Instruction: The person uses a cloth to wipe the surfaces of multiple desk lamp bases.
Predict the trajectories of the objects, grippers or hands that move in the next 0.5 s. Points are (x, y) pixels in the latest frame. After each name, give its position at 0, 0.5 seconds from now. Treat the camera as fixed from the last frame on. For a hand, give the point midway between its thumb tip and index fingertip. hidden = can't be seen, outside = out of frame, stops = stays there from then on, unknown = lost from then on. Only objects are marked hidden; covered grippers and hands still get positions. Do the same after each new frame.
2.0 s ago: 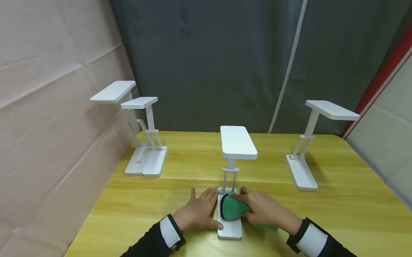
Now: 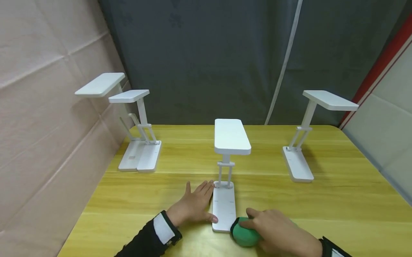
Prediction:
green cloth with black trim: (246, 233) (253, 246)
right hand: (251, 239) (253, 251)

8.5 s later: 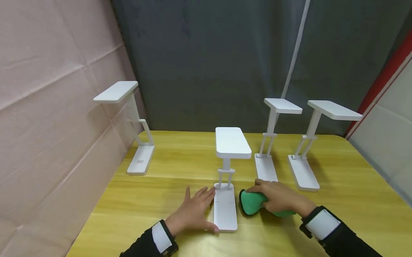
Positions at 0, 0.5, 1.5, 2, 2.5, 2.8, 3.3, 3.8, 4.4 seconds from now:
green cloth with black trim: (256, 203) (247, 203) (219, 247) (242, 245) (221, 246) (242, 246) (231, 201) (233, 230) (235, 201)
right hand: (258, 202) (250, 200) (224, 245) (245, 248) (220, 253) (239, 253) (234, 200) (233, 227) (238, 198)

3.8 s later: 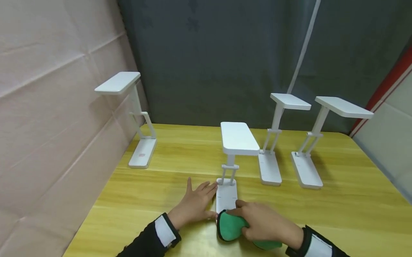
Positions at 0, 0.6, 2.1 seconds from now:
green cloth with black trim: (236, 227) (237, 197) (249, 217)
right hand: (236, 223) (241, 195) (254, 212)

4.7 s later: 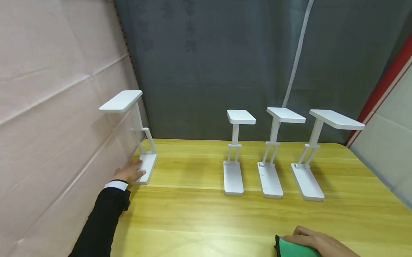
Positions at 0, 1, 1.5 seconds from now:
green cloth with black trim: (296, 249) (291, 253) outside
large white folding desk lamp: (139, 129) (173, 171) (226, 191)
left hand: (144, 168) (176, 221) (221, 241)

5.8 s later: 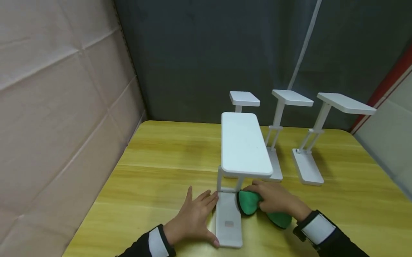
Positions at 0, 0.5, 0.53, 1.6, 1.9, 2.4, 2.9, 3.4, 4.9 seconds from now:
green cloth with black trim: (253, 203) (257, 243) (257, 246) outside (220, 256) (256, 250) (242, 216) (247, 248) (268, 247)
right hand: (254, 200) (259, 239) (259, 243) outside outside (252, 245) (243, 213) (241, 241) (266, 248)

